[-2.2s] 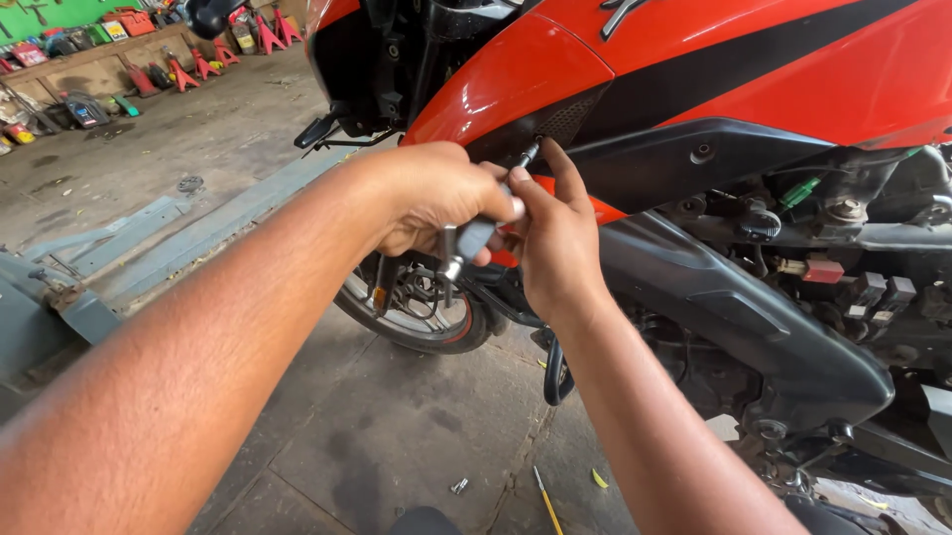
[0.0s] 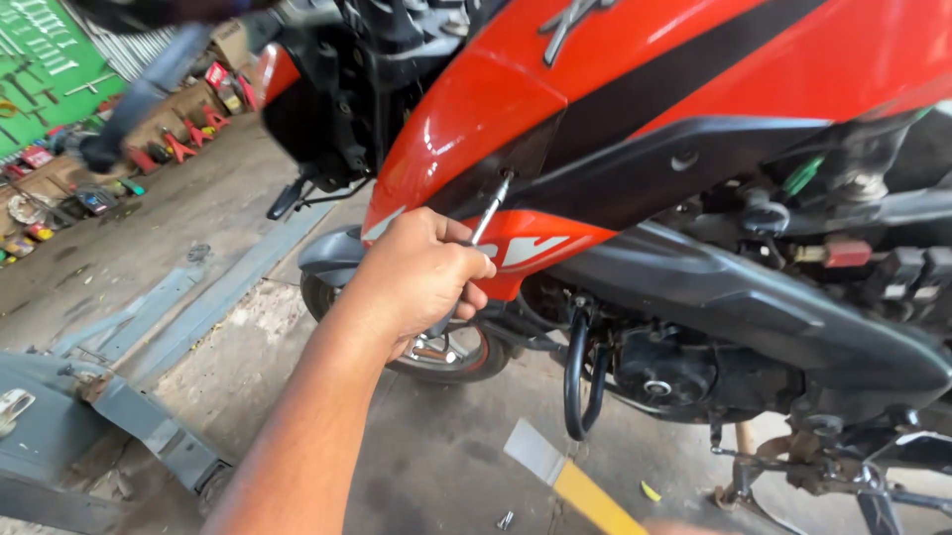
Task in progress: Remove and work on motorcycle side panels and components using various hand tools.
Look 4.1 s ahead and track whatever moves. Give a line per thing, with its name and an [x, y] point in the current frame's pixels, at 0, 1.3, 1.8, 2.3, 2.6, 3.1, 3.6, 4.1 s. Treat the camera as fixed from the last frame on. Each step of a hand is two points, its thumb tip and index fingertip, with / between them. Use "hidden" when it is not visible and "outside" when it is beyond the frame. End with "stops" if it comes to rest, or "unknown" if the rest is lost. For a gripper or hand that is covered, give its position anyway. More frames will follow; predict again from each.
T-handle socket wrench with dark grip: [460, 279] [483, 281] [476, 285] [477, 290] [483, 288] [464, 289] [441, 313] [442, 277]
yellow-shaft screwdriver with green handle: [602, 508] [727, 283] [692, 317] [689, 308] [743, 243] [728, 285] [616, 326] [568, 351]
small silver panel bolt: [509, 174] [509, 174] [509, 174] [509, 174] [509, 174] [517, 168] [497, 183] [489, 190]
left hand: [487, 257]/[486, 256] [521, 250]/[497, 270] [515, 250]/[492, 268] [513, 251]/[488, 268] [519, 249]/[492, 257] [486, 244]/[484, 267] [454, 258]/[462, 269] [465, 272]/[438, 265]
right hand: [681, 516]/[666, 490] [675, 265]/[641, 229] [657, 304]/[632, 249] [657, 293]/[612, 244] [717, 238]/[653, 200] [685, 263]/[645, 224] [601, 322]/[582, 282] [557, 337]/[541, 283]

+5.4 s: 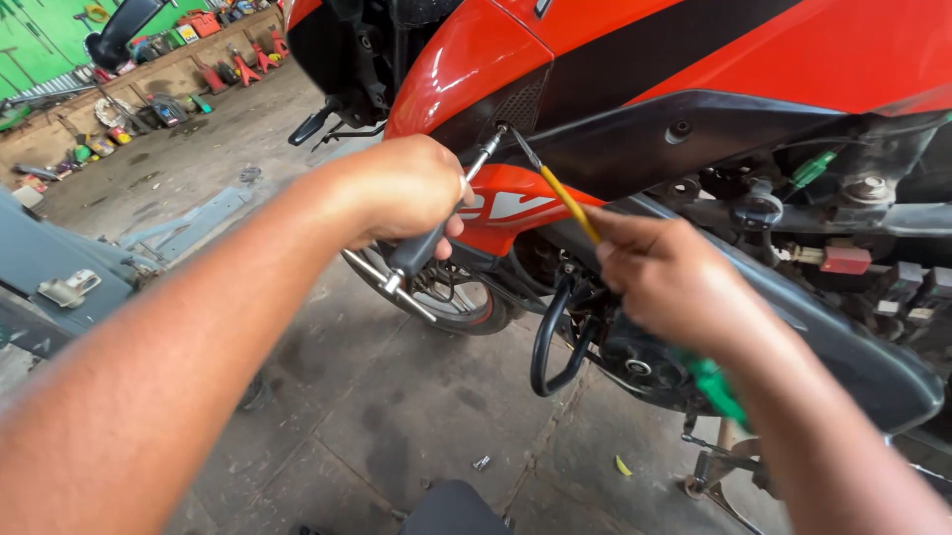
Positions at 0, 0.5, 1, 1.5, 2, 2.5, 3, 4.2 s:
T-handle socket wrench with dark grip: [427, 235] [442, 175] [441, 261] outside outside outside outside outside
yellow-shaft screwdriver with green handle: [625, 267] [681, 183] [629, 313] outside outside outside outside outside
small silver bolt: [482, 462] [482, 462] [482, 462] [482, 462] [482, 462] [345, 495] [356, 499] [363, 499]
small silver panel bolt: [503, 128] [493, 117] [480, 152] outside [434, 530] stops
left hand: [459, 190]/[463, 211] [471, 158]/[446, 188] [465, 246]/[470, 275] outside outside outside outside outside
right hand: [598, 251]/[578, 212] [648, 173]/[619, 153] [609, 343]/[601, 326] outside outside [443, 527]/[439, 515] [422, 508]/[422, 506] outside

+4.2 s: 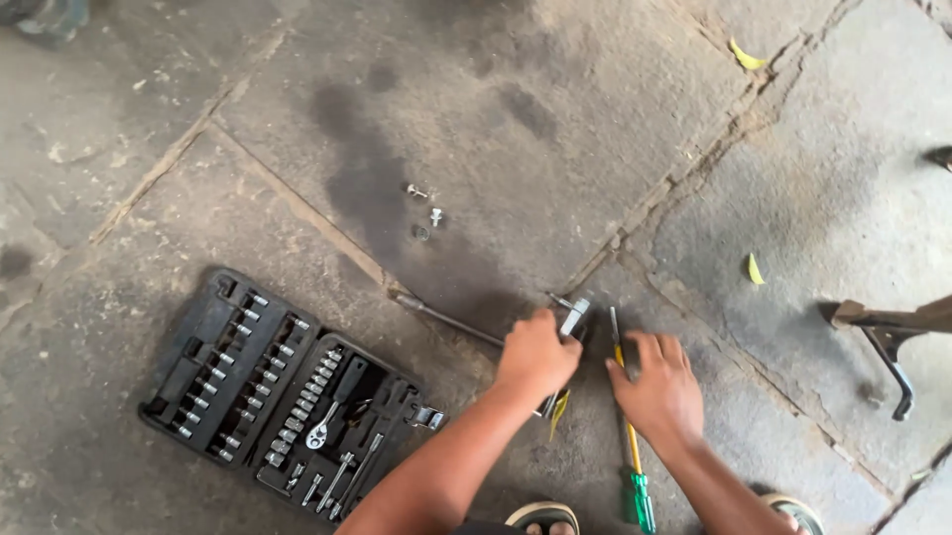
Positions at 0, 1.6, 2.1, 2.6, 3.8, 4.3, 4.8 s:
yellow-shaft screwdriver with green handle: [631, 428] hidden outside outside outside outside outside

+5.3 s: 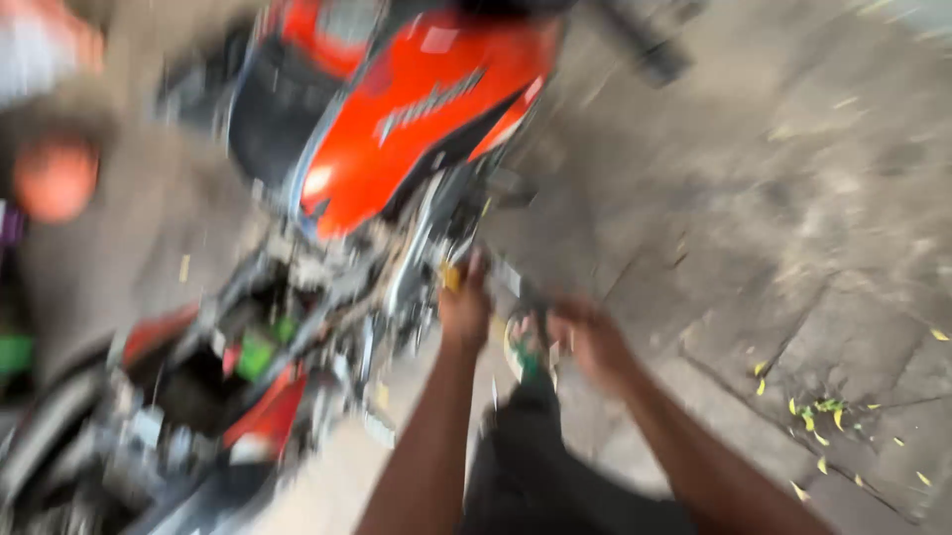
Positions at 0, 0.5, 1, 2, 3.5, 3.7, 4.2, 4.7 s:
T-handle socket wrench with dark grip: [533, 305] [507, 213] [497, 202] [468, 204] [487, 204] [479, 195] stops
yellow-shaft screwdriver with green handle: [479, 305] [465, 215] [461, 211] [465, 228] [468, 219] [477, 222] [469, 228] [466, 220]
left hand: [476, 266]/[488, 263] [469, 187]/[454, 175] [464, 178]/[447, 168] [454, 184]/[465, 200] [453, 182]/[462, 183] [455, 179]/[465, 179] [451, 189]/[462, 189] [446, 188]/[455, 183]
right hand: [555, 324]/[548, 306] [514, 223]/[504, 211] [504, 214]/[497, 196] [494, 241]/[476, 176] [504, 220]/[496, 191] [511, 220]/[491, 186] [513, 224]/[500, 195] [507, 226]/[492, 190]

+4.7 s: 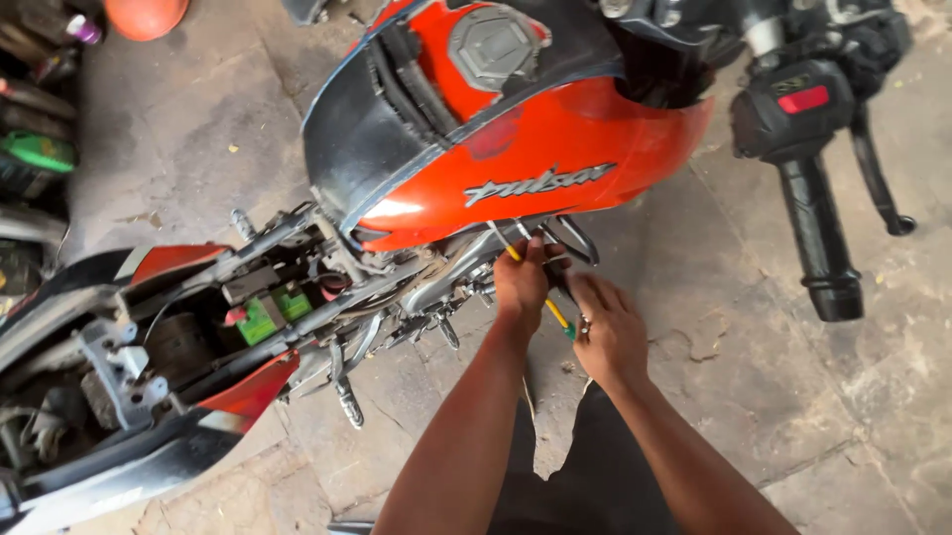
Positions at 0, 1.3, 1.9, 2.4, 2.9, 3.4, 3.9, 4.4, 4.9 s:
yellow-shaft screwdriver with green handle: [535, 282] [540, 286] [521, 275] [484, 330] [347, 219] [366, 209] [344, 194] [361, 225] [361, 225]
left hand: [535, 241]/[547, 238] [547, 239]/[556, 251] [540, 238]/[539, 248] [461, 285]/[461, 294] [309, 146]/[322, 154] [346, 149]/[341, 142] [380, 226]/[382, 228] [542, 223]/[548, 229] [540, 222]/[546, 225]
right hand: [573, 321]/[580, 275] [552, 318]/[565, 310] [549, 313]/[562, 305] [545, 297]/[568, 282] [549, 292]/[571, 276] [561, 295]/[571, 285] [550, 293]/[571, 275] [556, 282]/[561, 285] [552, 296]/[570, 285]

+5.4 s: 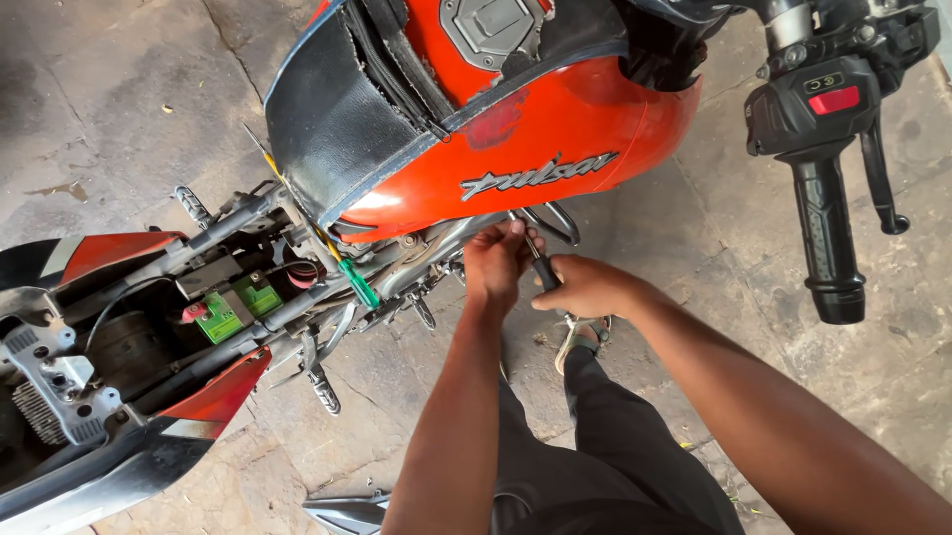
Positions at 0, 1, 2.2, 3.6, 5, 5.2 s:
T-handle socket wrench with dark grip: [546, 273] [538, 278] [547, 268] [551, 277] [569, 305] [566, 306]
left hand: [520, 223]/[522, 229] [514, 222]/[521, 218] [516, 214]/[517, 213] [526, 223]/[533, 217] [487, 190]/[497, 191] [490, 196]/[495, 199]
right hand: [535, 307]/[552, 290] [531, 300]/[531, 296] [536, 290]/[541, 290] [534, 290]/[542, 275] [558, 320]/[566, 312] [557, 323]/[565, 312]

